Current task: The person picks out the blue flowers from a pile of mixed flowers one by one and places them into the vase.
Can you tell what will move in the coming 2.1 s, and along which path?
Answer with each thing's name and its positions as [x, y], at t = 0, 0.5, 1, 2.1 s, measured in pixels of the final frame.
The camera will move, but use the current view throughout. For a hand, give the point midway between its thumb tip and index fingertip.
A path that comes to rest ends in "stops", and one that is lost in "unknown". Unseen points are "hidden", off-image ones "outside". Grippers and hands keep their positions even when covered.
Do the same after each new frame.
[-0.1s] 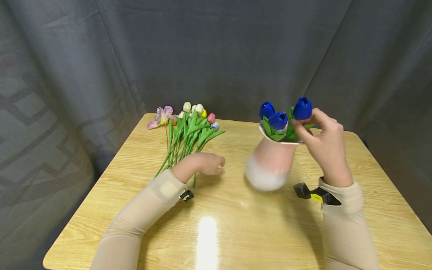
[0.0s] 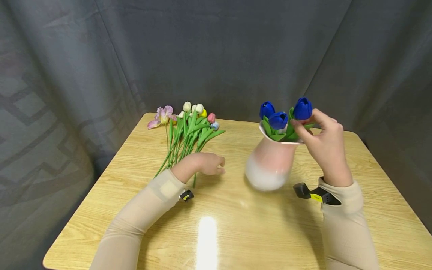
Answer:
blue tulip: [300, 119] [296, 117] [291, 113] [291, 113]
pink and white vase: [273, 160] [273, 160] [273, 160] [254, 138]
right hand: [300, 120] [301, 119] [304, 151] [262, 149]

